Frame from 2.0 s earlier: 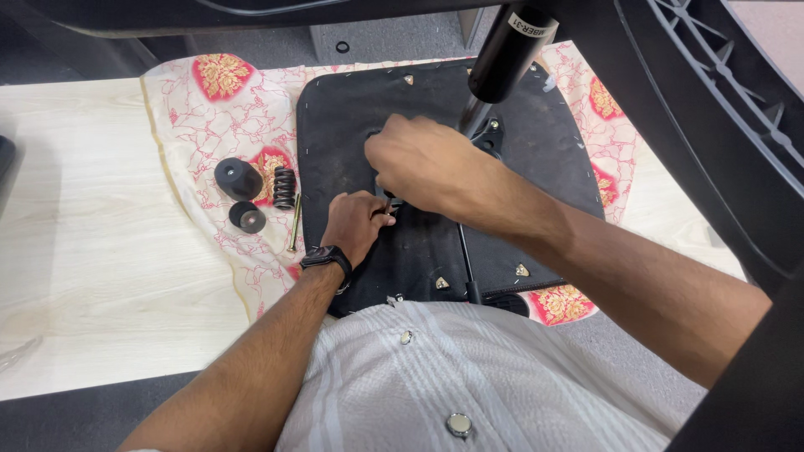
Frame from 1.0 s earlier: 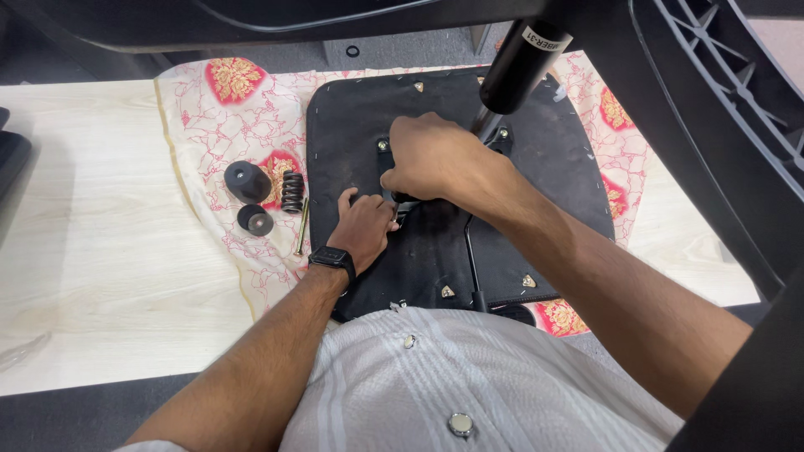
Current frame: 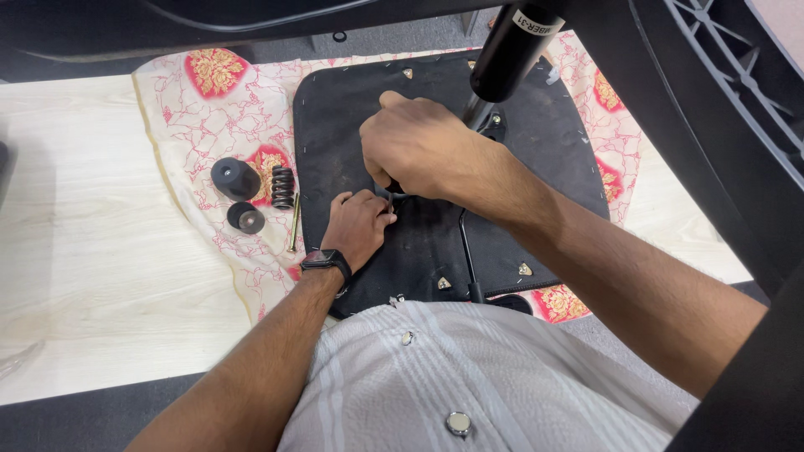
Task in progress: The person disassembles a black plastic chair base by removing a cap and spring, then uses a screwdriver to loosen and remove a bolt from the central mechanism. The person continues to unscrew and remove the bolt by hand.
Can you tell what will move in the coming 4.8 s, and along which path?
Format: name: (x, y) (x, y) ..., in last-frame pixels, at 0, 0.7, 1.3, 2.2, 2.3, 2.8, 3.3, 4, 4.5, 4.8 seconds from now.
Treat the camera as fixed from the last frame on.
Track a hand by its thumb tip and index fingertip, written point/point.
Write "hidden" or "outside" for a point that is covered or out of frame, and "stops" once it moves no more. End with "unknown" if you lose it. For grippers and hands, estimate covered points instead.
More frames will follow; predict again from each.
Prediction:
black-handled screwdriver: (393, 187) (391, 192) (394, 185) (401, 183) (404, 180) (434, 174) (423, 186) (410, 191) (402, 188) (409, 189)
left hand: (392, 213)/(389, 215) (391, 217)/(386, 214) (383, 217)/(383, 213) (388, 220)/(383, 211) (386, 223)/(384, 209) (383, 216)/(379, 211) (388, 224)/(378, 218) (374, 214)/(380, 188) (379, 212)/(381, 191) (384, 223)/(375, 208)
right hand: (396, 167)/(392, 172) (387, 166)/(407, 142) (402, 160)/(418, 159) (405, 174)/(423, 174) (413, 173)/(423, 169) (436, 162)/(450, 160) (432, 179)/(441, 175) (428, 192)/(427, 179) stops

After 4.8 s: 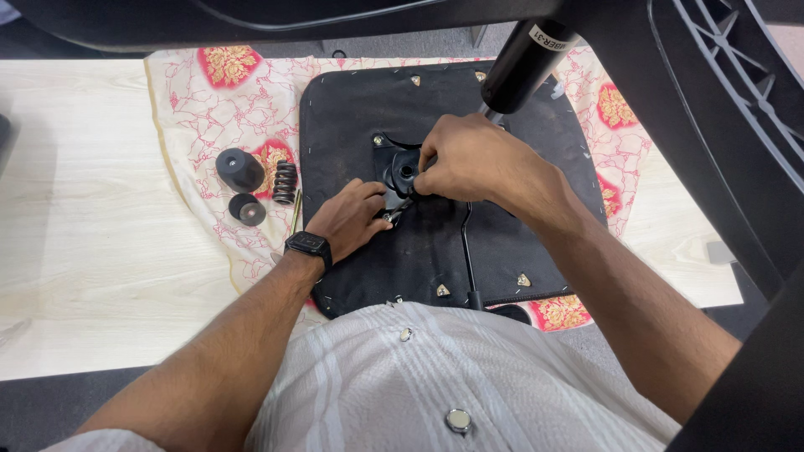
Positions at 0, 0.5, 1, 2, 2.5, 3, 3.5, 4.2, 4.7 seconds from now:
black-handled screwdriver: (418, 191) (416, 193) (396, 207) hidden hidden hidden hidden (400, 196) (394, 184)
right hand: (434, 190)/(435, 179) (434, 190)/(429, 178) (417, 195)/(425, 186) (358, 208)/(356, 199) (382, 233)/(386, 231) (377, 204)/(376, 194) (373, 208)/(374, 209) (403, 183)/(411, 181) (412, 174)/(407, 164)

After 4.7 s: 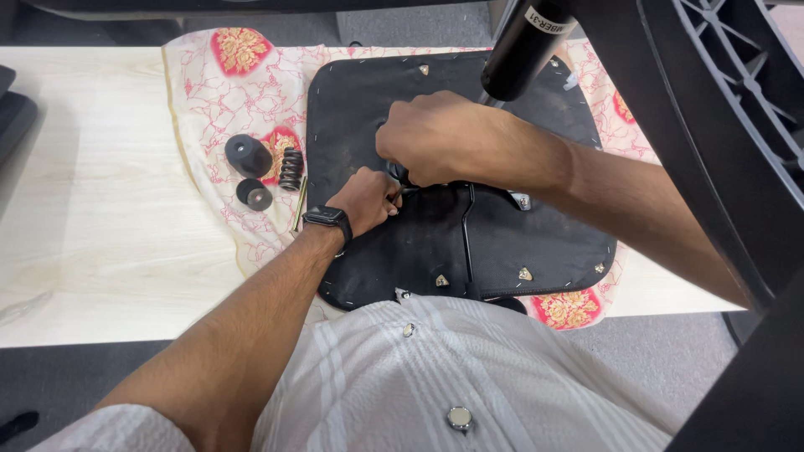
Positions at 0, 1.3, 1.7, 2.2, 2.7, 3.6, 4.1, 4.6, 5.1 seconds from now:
black-handled screwdriver: (397, 171) (401, 192) (401, 185) (401, 177) hidden hidden hidden (393, 191) (400, 186)
right hand: (415, 161)/(410, 150) (412, 174)/(416, 168) (407, 195)/(409, 190) (393, 167)/(399, 163) (407, 178)/(416, 174) (407, 190)/(416, 185) (390, 190)/(387, 175) (411, 184)/(433, 179) (410, 197)/(417, 199)

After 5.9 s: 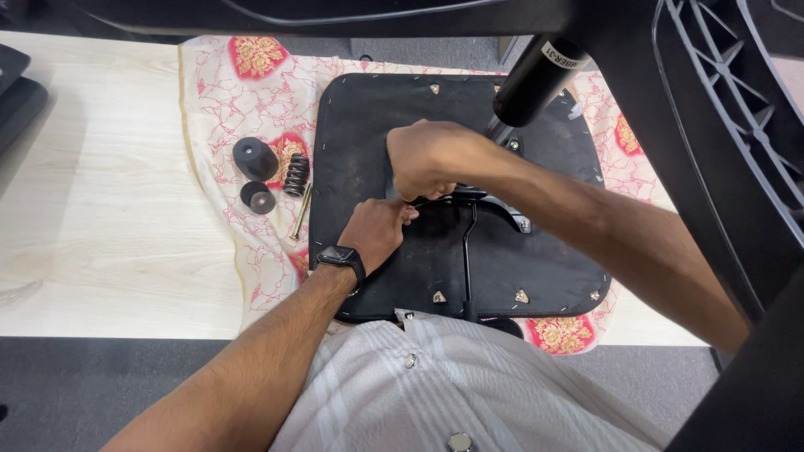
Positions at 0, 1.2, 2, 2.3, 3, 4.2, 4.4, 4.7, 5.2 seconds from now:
right hand: (422, 190)/(430, 190) (417, 214)/(432, 202) (424, 184)/(422, 165) (412, 171)/(453, 178) (390, 184)/(421, 156) (385, 178)/(416, 160) (383, 185)/(407, 160) (390, 177)/(431, 163) (389, 182)/(395, 156)

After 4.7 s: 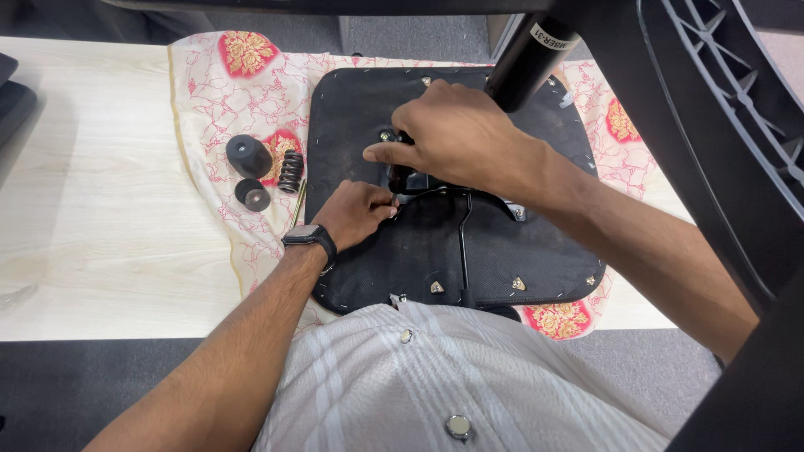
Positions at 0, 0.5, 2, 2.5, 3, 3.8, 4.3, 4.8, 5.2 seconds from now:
left hand: (389, 209)/(390, 208) (395, 209)/(397, 205) (395, 210)/(394, 206) (394, 213)/(395, 203) (399, 211)/(398, 209) (396, 210)/(396, 208) (397, 210)/(391, 210) (383, 213)/(395, 191) (395, 212)/(394, 207)
right hand: (375, 161)/(417, 146) (373, 164)/(378, 138) (380, 172)/(405, 142) (393, 158)/(455, 157) (390, 177)/(402, 151) (399, 168)/(423, 149) (386, 167)/(419, 157) (415, 164)/(435, 152) (391, 173)/(421, 148)

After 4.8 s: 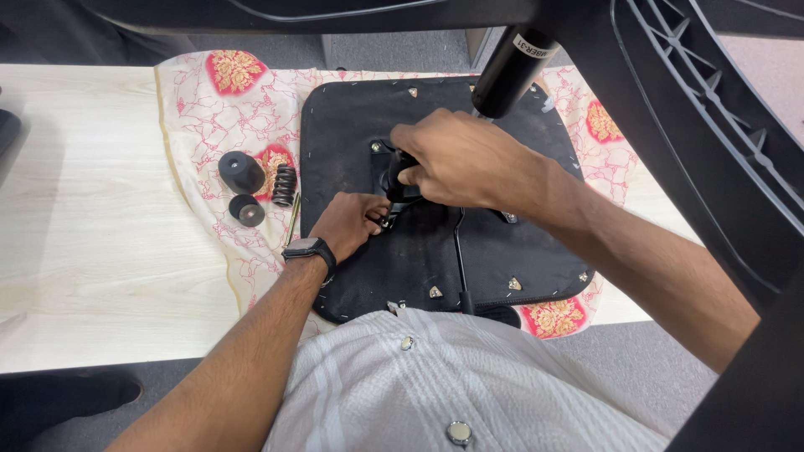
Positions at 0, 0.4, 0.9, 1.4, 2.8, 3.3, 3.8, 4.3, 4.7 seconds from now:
black-handled screwdriver: (398, 181) (395, 192) (394, 198) (395, 196) (398, 193) (394, 191) (397, 195) (396, 192) (393, 184)
left hand: (377, 225)/(388, 203) (389, 223)/(388, 218) (392, 222)/(387, 221) (388, 224)/(390, 217) (390, 224)/(390, 219) (395, 221)/(392, 219) stops
right hand: (407, 177)/(426, 164) (384, 186)/(413, 161) (380, 182)/(422, 169) (383, 171)/(427, 171) (387, 178)/(411, 158) (385, 182)/(417, 168) (385, 177)/(432, 173) (381, 179)/(410, 159) (385, 181)/(408, 162)

